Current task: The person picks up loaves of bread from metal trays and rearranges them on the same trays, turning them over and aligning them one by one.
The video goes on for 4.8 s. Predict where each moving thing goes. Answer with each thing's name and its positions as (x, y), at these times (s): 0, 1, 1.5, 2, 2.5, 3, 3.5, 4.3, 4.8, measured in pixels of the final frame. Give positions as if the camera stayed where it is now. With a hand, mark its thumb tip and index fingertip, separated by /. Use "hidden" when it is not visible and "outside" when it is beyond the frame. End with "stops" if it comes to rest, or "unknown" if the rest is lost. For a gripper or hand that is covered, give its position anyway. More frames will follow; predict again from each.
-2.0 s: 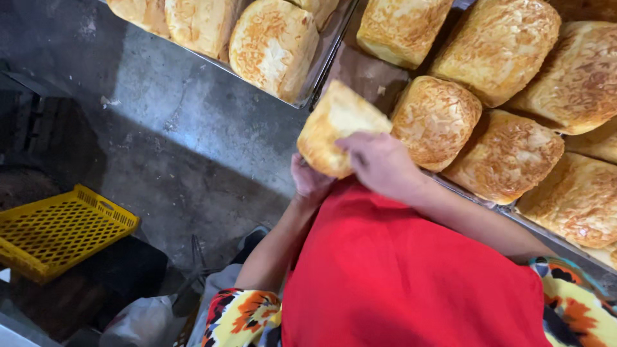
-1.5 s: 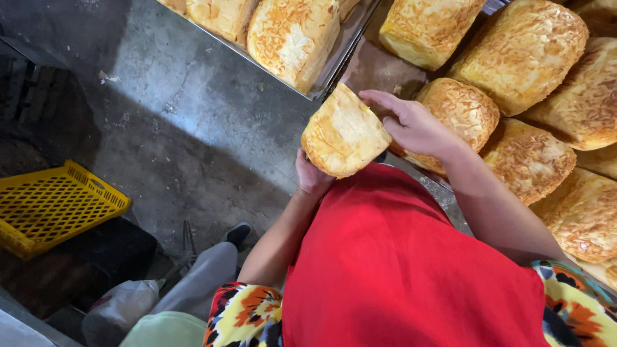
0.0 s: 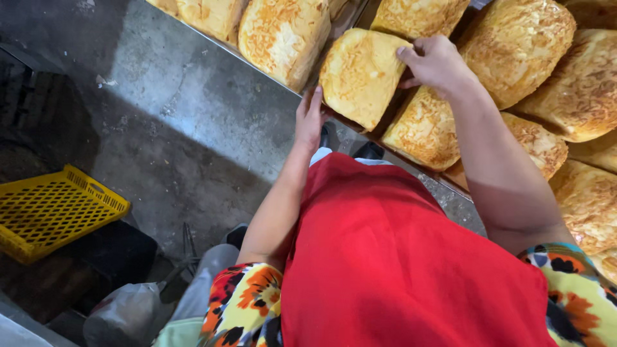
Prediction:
golden bread loaf: (362, 77) (397, 92) stops
golden bread loaf: (419, 14) (419, 14) (432, 21) outside (445, 15) (461, 16) outside outside outside
left hand: (317, 90)/(323, 84) (343, 91)/(336, 94) (414, 15)/outside (348, 36)/outside (365, 67)/outside (371, 77)/outside outside outside (383, 3)/outside
right hand: (397, 47)/(399, 59) (439, 51)/(438, 43) (452, 23)/(469, 2) (476, 33)/outside (452, 70)/(495, 29) (453, 77)/(507, 35) outside (446, 23)/outside (468, 38)/(471, 29)

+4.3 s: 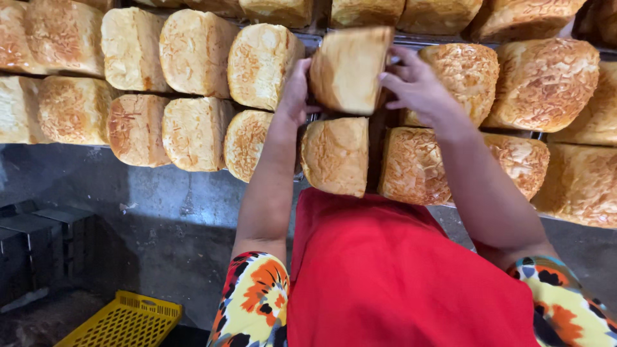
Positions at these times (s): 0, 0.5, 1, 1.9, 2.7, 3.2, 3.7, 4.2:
golden bread loaf: (351, 70) (359, 65) (372, 72) (262, 69) stops
golden bread loaf: (458, 82) (458, 82) (458, 82) (374, 59) (378, 55) (383, 65) (361, 67) (355, 63)
left hand: (308, 56)/(323, 55) (328, 76)/(316, 55) (351, 83)/(337, 60) (356, 95)/(332, 51) (315, 55)/(331, 43) (328, 88)/(324, 45) (309, 54)/(312, 44) (341, 77)/(313, 58)
right hand: (381, 77)/(390, 49) (404, 80)/(406, 69) (389, 103)/(402, 63) (377, 96)/(414, 37) (391, 89)/(402, 45) (412, 101)/(416, 79) (400, 83)/(394, 53) (377, 77)/(379, 53)

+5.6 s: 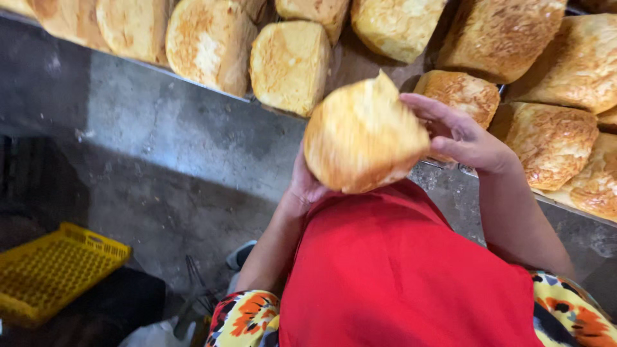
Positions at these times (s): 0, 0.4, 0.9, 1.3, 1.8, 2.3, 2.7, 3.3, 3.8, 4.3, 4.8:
golden bread loaf: (364, 135) (339, 91) (295, 86) stops
golden bread loaf: (461, 101) (461, 101) (461, 101) (439, 102) (475, 151) (456, 151) (413, 137) (418, 125) (394, 118) (385, 104) (387, 100)
left hand: (307, 134)/(339, 128) (301, 104)/(339, 122) (318, 132)/(346, 149) (361, 132)/(379, 136) (359, 142)/(389, 128) (351, 136)/(379, 126) (339, 123)/(363, 117) (341, 109)/(376, 125) (333, 106)/(364, 124) (337, 114)/(338, 103) (354, 113)/(345, 80)
right hand: (426, 149)/(401, 103) (364, 93)/(385, 63) (455, 77)/(454, 66) (438, 84)/(443, 74) (461, 142)/(437, 118) (450, 159)/(439, 130) (431, 153)/(425, 118) (434, 92)/(429, 77) (424, 88)/(414, 88) (406, 109)/(417, 78) (414, 116)/(428, 78)

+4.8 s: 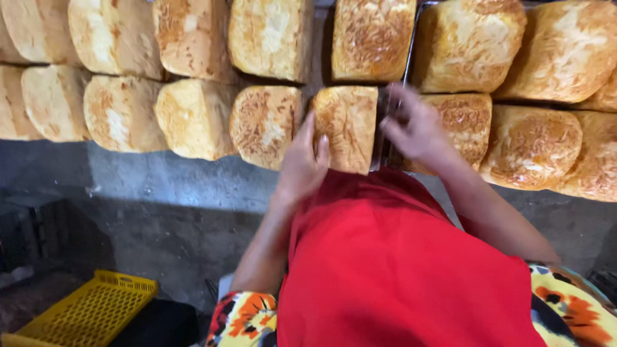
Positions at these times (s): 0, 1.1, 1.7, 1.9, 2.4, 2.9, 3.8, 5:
golden bread loaf: (345, 128) (297, 121) stops
golden bread loaf: (372, 39) (355, 26) (343, 35) (340, 34) (315, 47) stops
golden bread loaf: (453, 130) (453, 130) (453, 130) (453, 130) (414, 130) (413, 153) (433, 154) (400, 137)
golden bread loaf: (470, 46) (470, 46) (470, 46) (470, 46) (470, 46) (470, 46) (470, 46) (390, 43)
left hand: (325, 140)/(310, 112) (349, 51)/(312, 24) (341, 80)/(307, 40) (352, 86)/(310, 42) (415, 150)/(381, 126) (392, 185)/(370, 158) (389, 156)/(386, 134) (365, 34)/(345, 25)
right hand: (381, 132)/(386, 94) (388, 49)/(411, 23) (368, 72)/(374, 37) (417, 74)/(420, 52) (443, 98)/(449, 85) (459, 155)/(469, 116) (479, 153)/(490, 117) (424, 50)/(461, 16)

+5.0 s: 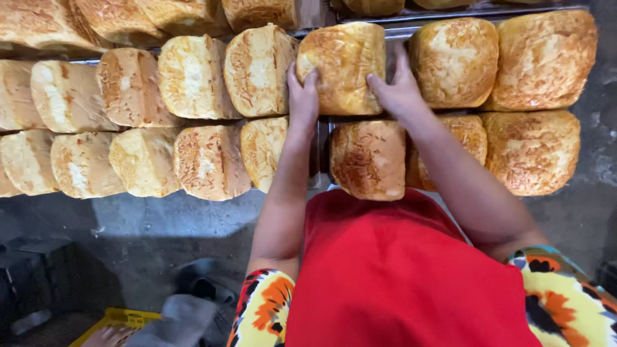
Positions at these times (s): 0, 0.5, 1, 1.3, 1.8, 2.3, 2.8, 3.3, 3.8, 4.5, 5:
golden bread loaf: (341, 68) (347, 70) (343, 72) (365, 92) stops
golden bread loaf: (451, 149) (451, 149) (451, 149) (446, 156) (465, 184) (489, 216) (496, 190) (493, 182) (511, 180) (569, 179) (569, 179)
golden bread loaf: (455, 63) (455, 63) (455, 63) (455, 63) (455, 63) (455, 63) (455, 63) (455, 63) (455, 63) (455, 63) (465, 81)
left hand: (311, 66)/(295, 57) (306, 77)/(327, 73) (312, 89)/(305, 75) (425, 188)/(412, 152) (439, 211)/(417, 188) (447, 240)/(423, 190) (414, 194)/(445, 207) (413, 186)/(445, 203) (418, 188)/(438, 190) (417, 166)/(401, 141) (448, 97)/(399, 78)
right hand: (368, 76)/(399, 41) (366, 100)/(385, 51) (424, 106)/(427, 81) (454, 125)/(457, 112) (494, 164)/(483, 150) (518, 225)/(510, 192) (507, 155)/(504, 141) (474, 132)/(477, 125) (494, 143)/(492, 124) (480, 126)/(509, 87) (483, 98)/(505, 61)

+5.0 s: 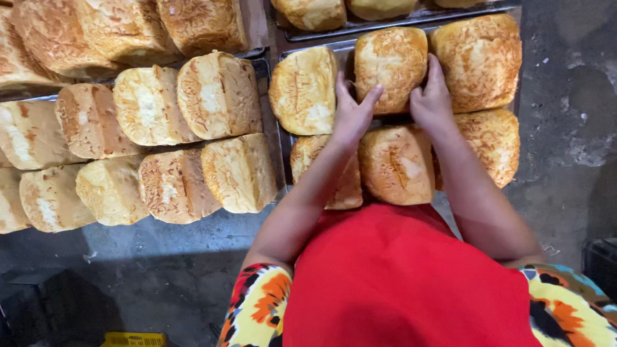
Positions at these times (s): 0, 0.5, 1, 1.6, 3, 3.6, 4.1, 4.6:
golden bread loaf: (390, 69) (421, 88) (466, 91) (403, 66) (438, 49) (471, 44) stops
golden bread loaf: (477, 63) (477, 63) (477, 63) (477, 63) (477, 63) (480, 46) (547, 27) (500, 18)
left hand: (381, 86)/(337, 72) (389, 153)/(363, 113) (421, 138)/(396, 100) (356, 70)/(384, 74) (412, 86)/(381, 62) (505, 79)/(458, 42) (564, 55)/(513, 12) (457, 24)/(446, 15)
right hand: (414, 84)/(428, 47) (431, 104)/(446, 67) (510, 83)/(539, 48) (447, 11)/(443, 10) (456, 78)/(456, 33) (519, 46)/(517, 35) (595, 27)/(551, 15) outside

